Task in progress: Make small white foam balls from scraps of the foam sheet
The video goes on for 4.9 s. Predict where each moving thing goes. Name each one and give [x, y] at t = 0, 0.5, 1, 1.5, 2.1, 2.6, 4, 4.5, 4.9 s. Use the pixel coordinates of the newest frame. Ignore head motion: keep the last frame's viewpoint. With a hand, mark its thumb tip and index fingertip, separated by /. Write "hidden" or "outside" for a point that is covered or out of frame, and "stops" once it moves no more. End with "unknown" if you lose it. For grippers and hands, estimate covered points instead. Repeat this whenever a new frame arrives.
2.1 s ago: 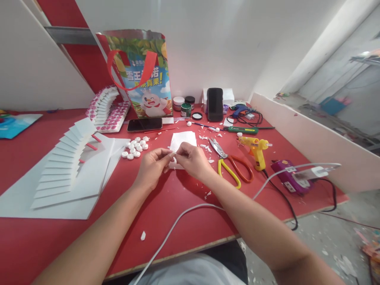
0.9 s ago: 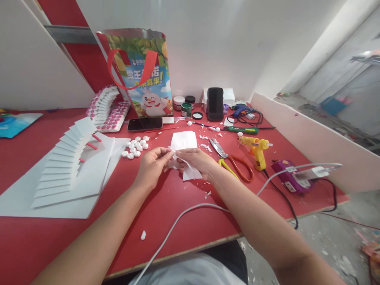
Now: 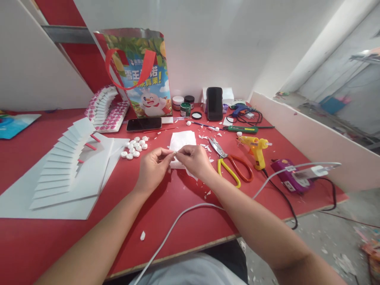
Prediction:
left hand: [176, 153]/[175, 155] [174, 154]/[178, 157] [178, 152]/[180, 149] [175, 153]/[180, 155] [172, 152]/[175, 152] [174, 152]/[175, 150] [170, 151]/[174, 152] [175, 150]/[177, 146] [176, 152]/[180, 148]
right hand: [178, 154]/[180, 161] [176, 152]/[181, 160] [179, 154]/[181, 161] [177, 155]/[181, 161] [180, 147]/[172, 155] [174, 148]/[173, 156] [173, 151]/[175, 155] [176, 148]/[176, 150] [177, 150]/[176, 154]

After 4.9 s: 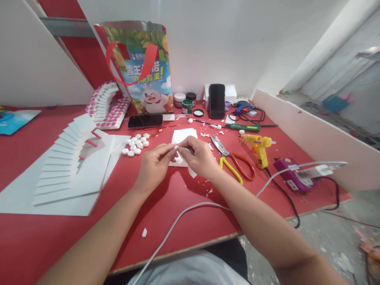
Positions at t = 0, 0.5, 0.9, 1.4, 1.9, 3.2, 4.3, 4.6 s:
thin white foam sheet piece with a balled tip: [184, 160] [190, 160] [190, 157] [183, 156] [180, 160] [186, 159] [180, 154] [178, 152]
right hand: [179, 148]/[178, 152] [185, 137]/[177, 150] [179, 143]/[178, 152] [172, 149]/[182, 151] [177, 147]/[179, 153] [180, 144]/[173, 150] [176, 149]/[180, 156] [175, 147]/[177, 155]

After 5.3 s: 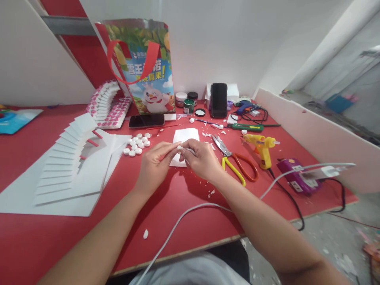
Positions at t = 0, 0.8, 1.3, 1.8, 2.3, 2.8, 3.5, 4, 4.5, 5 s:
thin white foam sheet piece with a balled tip: [181, 150] [187, 154] [189, 156] [187, 154] [178, 149] [178, 148] [177, 149] [178, 150] [178, 149] [182, 150]
left hand: [179, 151]/[185, 144] [173, 147]/[178, 147] [175, 149]/[180, 149] [175, 148]/[179, 148] [174, 148]/[177, 147] [174, 148]/[177, 147] [175, 148]/[179, 147] [178, 150]/[178, 150] [178, 150]/[181, 150] [177, 148]/[179, 147]
right hand: [180, 149]/[181, 157] [189, 139]/[174, 149] [187, 139]/[178, 147] [182, 144]/[177, 149] [177, 147]/[175, 145] [173, 150]/[181, 148] [177, 150]/[181, 158] [180, 152]/[181, 158] [179, 151]/[180, 156] [179, 148]/[181, 155]

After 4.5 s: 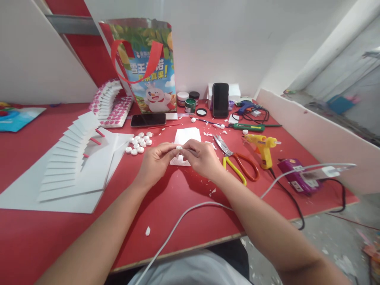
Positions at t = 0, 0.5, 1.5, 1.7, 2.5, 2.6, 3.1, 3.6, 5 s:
thin white foam sheet piece with a balled tip: [180, 148] [184, 149] [180, 146] [184, 149] [187, 152] [187, 152] [184, 148] stops
right hand: [181, 150]/[182, 155] [181, 147]/[183, 154] [178, 148]/[182, 155] [185, 134]/[179, 148] [184, 141]/[181, 148] [184, 141]/[178, 148] [185, 142]/[189, 145] [181, 149]/[184, 151] [183, 137]/[186, 147]

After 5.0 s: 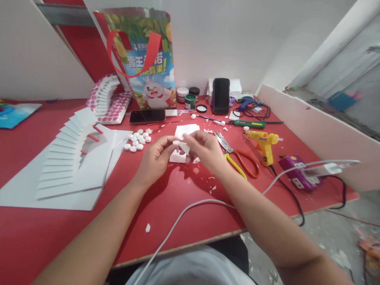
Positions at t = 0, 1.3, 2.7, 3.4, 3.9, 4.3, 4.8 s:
thin white foam sheet piece with a balled tip: [182, 146] [173, 146] [180, 146] [182, 146] [182, 147] stops
left hand: [179, 144]/[182, 141] [172, 138]/[176, 139] [180, 146]/[183, 144] [178, 145]/[182, 144] [176, 144]/[181, 143] [177, 144]/[183, 142] [179, 147]/[185, 144]
right hand: [183, 134]/[186, 144] [179, 147]/[177, 154] [183, 148]/[191, 157] [179, 149]/[185, 146] [183, 145]/[180, 149] [185, 150]/[182, 149] [183, 150]/[186, 152]

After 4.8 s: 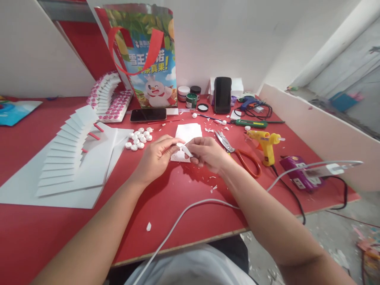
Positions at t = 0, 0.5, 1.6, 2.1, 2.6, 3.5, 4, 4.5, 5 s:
thin white foam sheet piece with a balled tip: [184, 148] [181, 146] [180, 145] [183, 145] [181, 144] [179, 143] [179, 141] [179, 143] [182, 144]
left hand: [180, 146]/[186, 143] [180, 145]/[186, 144] [180, 144]/[183, 143] [177, 143]/[180, 142] [180, 144]/[182, 144] [180, 143]/[180, 142] [180, 142]/[180, 137] [180, 145]/[182, 139] [177, 143]/[182, 141]
right hand: [185, 149]/[187, 151] [180, 147]/[185, 153] [182, 148]/[184, 154] [186, 138]/[181, 144] [182, 147]/[188, 148] [184, 147]/[185, 151] [184, 146]/[181, 151] [186, 147]/[185, 153] [185, 137]/[187, 144]

